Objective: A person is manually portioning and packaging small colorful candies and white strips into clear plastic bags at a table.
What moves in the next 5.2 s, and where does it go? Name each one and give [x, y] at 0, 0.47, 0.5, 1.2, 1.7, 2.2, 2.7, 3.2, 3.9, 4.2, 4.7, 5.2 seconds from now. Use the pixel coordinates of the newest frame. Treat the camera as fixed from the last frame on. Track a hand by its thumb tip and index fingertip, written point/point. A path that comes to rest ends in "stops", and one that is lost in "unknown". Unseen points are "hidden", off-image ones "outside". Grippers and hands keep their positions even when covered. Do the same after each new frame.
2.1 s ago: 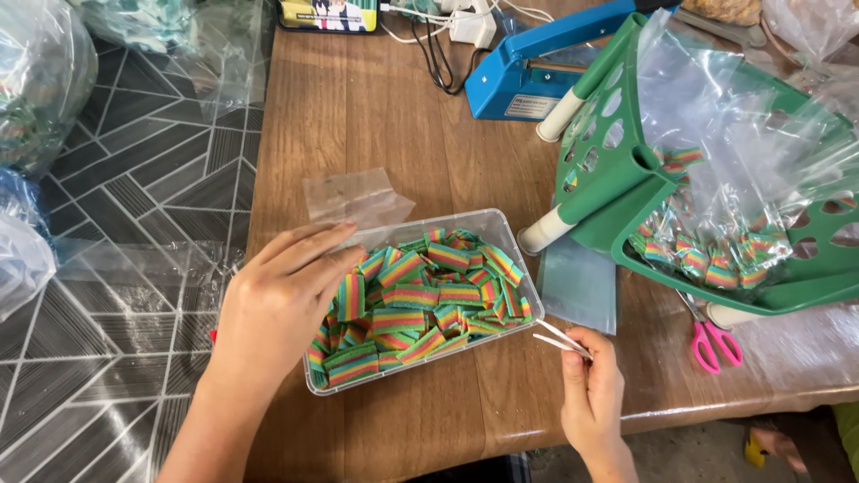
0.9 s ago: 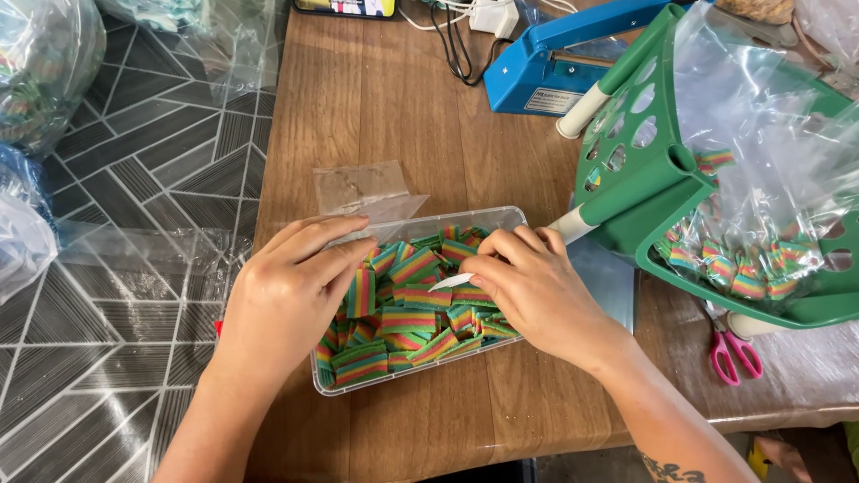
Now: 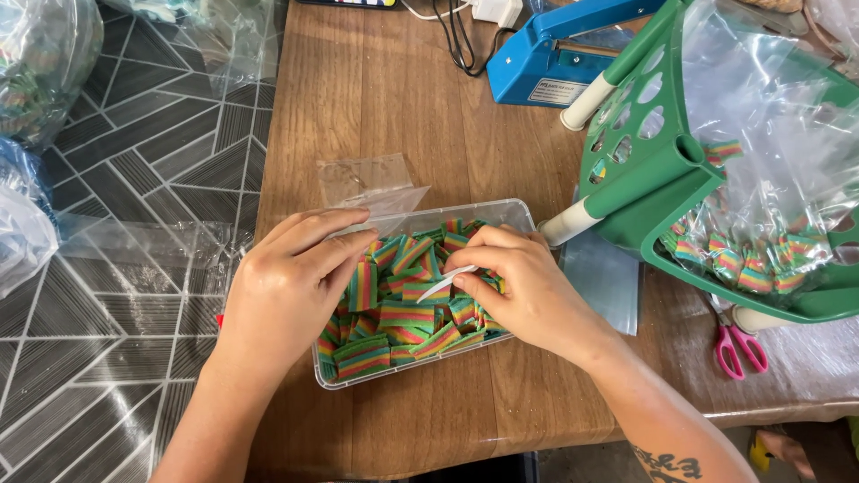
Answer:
white plastic tweezers: [448, 279] [475, 264] [478, 264] [472, 234] [443, 218] [484, 255] [442, 261] [444, 261] [433, 254] [430, 254] [437, 260] [440, 252]
small clear plastic bag: [370, 192] [371, 191] [370, 191] [387, 202] [380, 206] [377, 188] [380, 200] stops
small stack of rainbow candy strips: [432, 290] [457, 251] [460, 255] [450, 261] [407, 239] [386, 215] [371, 200] stops
left hand: [361, 242]/[374, 238] [368, 248]/[372, 244] [368, 248]/[372, 245] [387, 268]/[387, 272] [392, 263]/[397, 264] [372, 251]/[380, 236] [373, 248]/[374, 249] stops
right hand: [453, 276]/[448, 274] [489, 254]/[483, 255] [494, 251]/[482, 253] [492, 220]/[467, 219] [468, 211]/[460, 214] [502, 255]/[490, 245] [466, 255]/[454, 256] [480, 250]/[460, 247] [472, 228]/[446, 240] [460, 228]/[447, 241] [478, 234]/[452, 247] [474, 224]/[461, 238]

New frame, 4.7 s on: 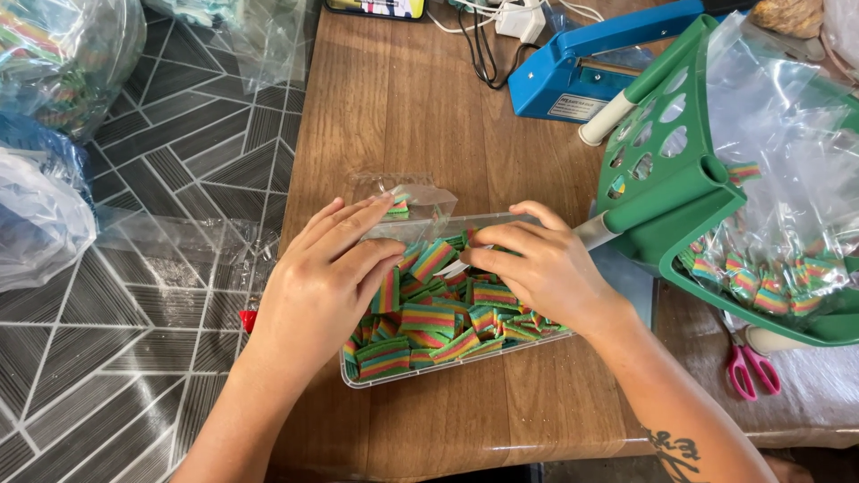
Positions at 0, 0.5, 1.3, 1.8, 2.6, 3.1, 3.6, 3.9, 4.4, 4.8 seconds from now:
white plastic tweezers: [454, 268] [460, 261] [637, 198] [639, 369] [657, 383] [685, 380] [753, 375] [743, 371] [749, 440] outside
small clear plastic bag: [403, 205] [404, 204] [413, 133] [634, 134] [823, 192] [851, 195] [831, 212] stops
small clear plastic bag: hidden hidden hidden hidden hidden hidden hidden [605, 291] [714, 403] outside
small stack of rainbow candy strips: [396, 207] [397, 206] [418, 190] [669, 213] hidden hidden [813, 255] stops
left hand: [395, 252]/[394, 253] [394, 250]/[396, 251] [423, 145]/[422, 131] [800, 22]/[781, 16] outside outside [574, 322]/[585, 320] [567, 327]/[580, 337] [713, 400]/[714, 412] outside
right hand: [495, 245]/[470, 257] [494, 235]/[480, 248] [649, 208]/[652, 200] [648, 378]/[649, 368] [664, 386]/[666, 380] [690, 389]/[686, 380] [744, 390]/[744, 368] [733, 386]/[735, 366] [715, 408]/[728, 413] outside

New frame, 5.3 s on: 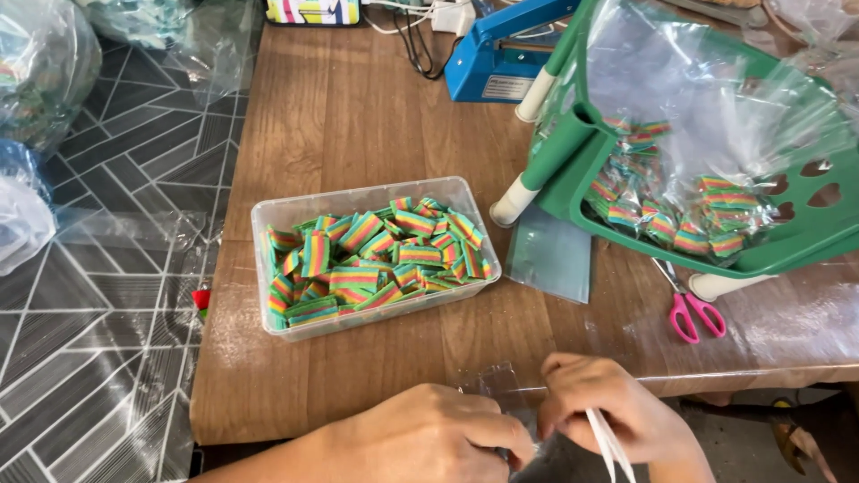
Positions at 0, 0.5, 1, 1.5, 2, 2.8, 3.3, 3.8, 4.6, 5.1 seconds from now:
white plastic tweezers: [608, 444] [540, 305] [427, 280] [415, 260] [405, 267] [376, 279] [404, 231] [462, 232] [465, 257] [463, 254]
small clear plastic bag: [507, 407] [366, 174] [278, 154] [304, 160] [310, 155] stops
fanned bunch of rainbow candy strips: [353, 280] [353, 280] [353, 280] [353, 280] [353, 280] [348, 277] [382, 234] [450, 260] [445, 282] [443, 276]
left hand: [516, 476]/[486, 474] [236, 176]/[254, 190] [292, 192]/[290, 195] [321, 207]/[316, 204] [315, 205]/[316, 206] [314, 205]/[314, 206] [311, 208]/[312, 203] stops
right hand: [548, 422]/[546, 442] [506, 311]/[506, 284] [434, 274]/[434, 263] [423, 256]/[440, 259] [408, 251]/[445, 275] [373, 275]/[391, 282] [424, 221]/[427, 232] [470, 222]/[461, 225] [473, 238]/[467, 246] [469, 235]/[464, 243]

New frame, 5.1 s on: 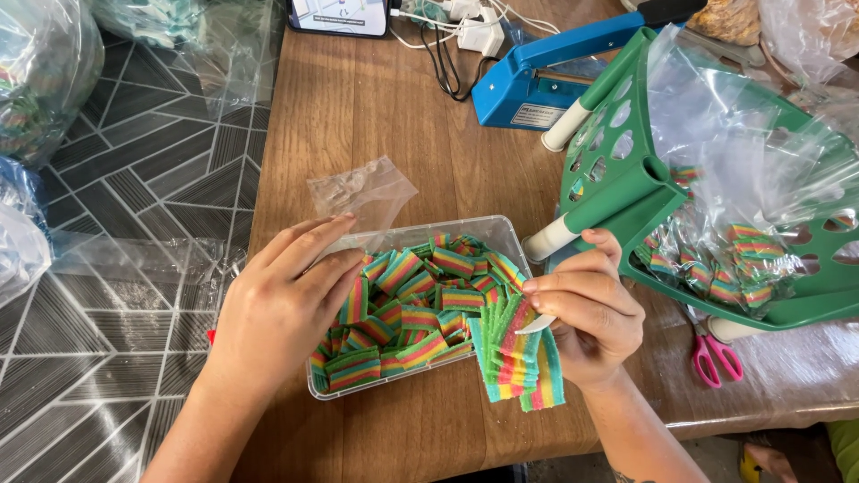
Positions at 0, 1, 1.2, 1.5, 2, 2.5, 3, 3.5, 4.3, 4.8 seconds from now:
white plastic tweezers: [537, 323] [538, 323] [538, 324] [539, 324] [465, 238] [686, 277] outside [675, 361] [697, 353] [622, 372]
small clear plastic bag: [361, 196] [361, 196] [361, 196] [362, 198] [397, 192] [532, 189] [694, 214] [708, 153] [710, 162] [710, 162]
fanned bunch of rainbow candy strips: [515, 349] [516, 347] [517, 348] [518, 348] [442, 270] [541, 196] [640, 240] [697, 204] [712, 214] [712, 214]
left hand: [358, 262]/[356, 257] [357, 262]/[357, 257] [357, 263]/[358, 256] [358, 263]/[358, 255] [394, 267]/[386, 271] [552, 235]/[544, 234] [842, 204]/[832, 186] [714, 132]/[730, 67] [531, 317]/[547, 338] [579, 303]/[577, 300]
right hand: [547, 306]/[534, 309] [550, 310]/[534, 307] [550, 310]/[536, 308] [551, 311]/[535, 307] [496, 238]/[486, 242] [602, 181]/[595, 195] outside [700, 373]/[668, 351] [707, 373]/[696, 360] [644, 369]/[635, 366]

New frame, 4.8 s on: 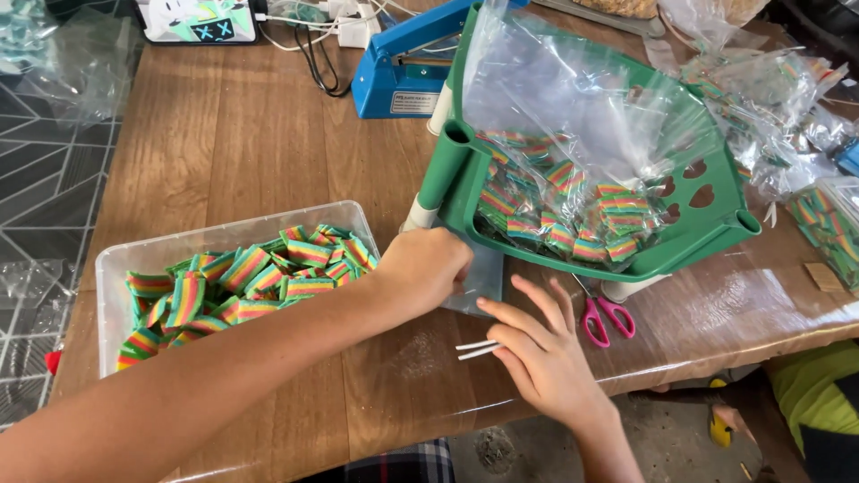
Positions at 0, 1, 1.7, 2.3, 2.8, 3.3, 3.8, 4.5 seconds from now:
white plastic tweezers: [478, 349] [517, 309] [478, 293] [335, 273] [295, 288] [295, 299] [304, 302] [293, 242]
small clear plastic bag: [470, 279] [501, 286] [124, 136] [140, 182] [157, 199] stops
small stack of rainbow candy strips: hidden hidden hidden hidden hidden hidden [300, 308] [272, 257]
left hand: [455, 286]/[452, 284] [463, 304]/[450, 313] [29, 142]/[40, 136] [133, 206]/[137, 207] [146, 217]/[148, 222] [148, 218]/[146, 221] [161, 226]/[156, 225] [177, 252]/[181, 256]
right hand: [497, 343]/[492, 341] [543, 312]/[541, 301] [497, 298]/[485, 285] [348, 259]/[343, 265] [294, 282]/[301, 278] [293, 288]/[299, 286] [316, 277]/[320, 282] [300, 215]/[290, 228]

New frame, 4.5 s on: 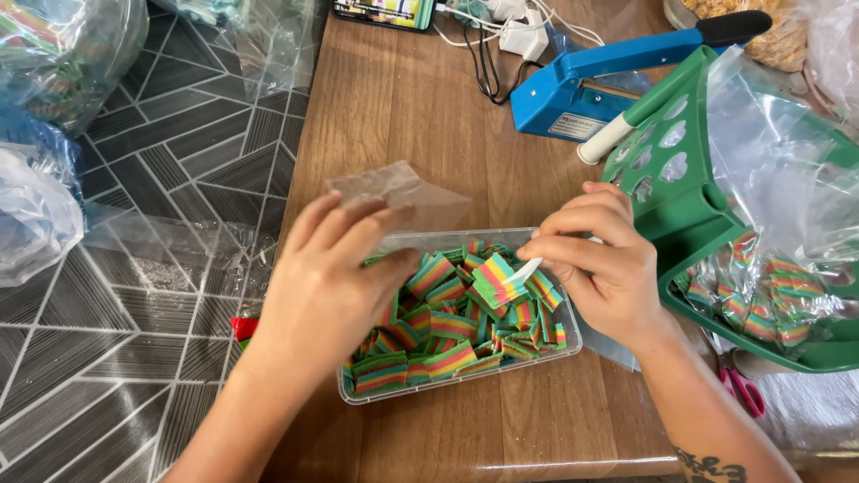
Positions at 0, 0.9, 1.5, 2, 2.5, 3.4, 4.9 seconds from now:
white plastic tweezers: [525, 271] [528, 278] [493, 272] [505, 253] [538, 250] [508, 260] [510, 194]
small clear plastic bag: [400, 200] [411, 208] [407, 207] [405, 207] [406, 206] [409, 207] [475, 198]
small stack of rainbow candy strips: [498, 280] [401, 208] [396, 210] [398, 208] [400, 208] [404, 209] [465, 209]
rainbow candy piece: hidden [482, 267] [482, 267] [478, 251] [507, 244] [503, 264] [497, 200]
left hand: [405, 255]/[408, 259] [420, 253]/[414, 249] [410, 245]/[407, 243] [412, 248]/[408, 247] [412, 249]/[409, 251] [416, 252]/[413, 254] [487, 256]/[476, 249]
right hand: [544, 247]/[520, 255] [558, 278]/[534, 260] [512, 275]/[507, 269] [526, 252]/[517, 257] [556, 250]/[545, 253] [527, 254]/[523, 252] [533, 190]/[518, 175]

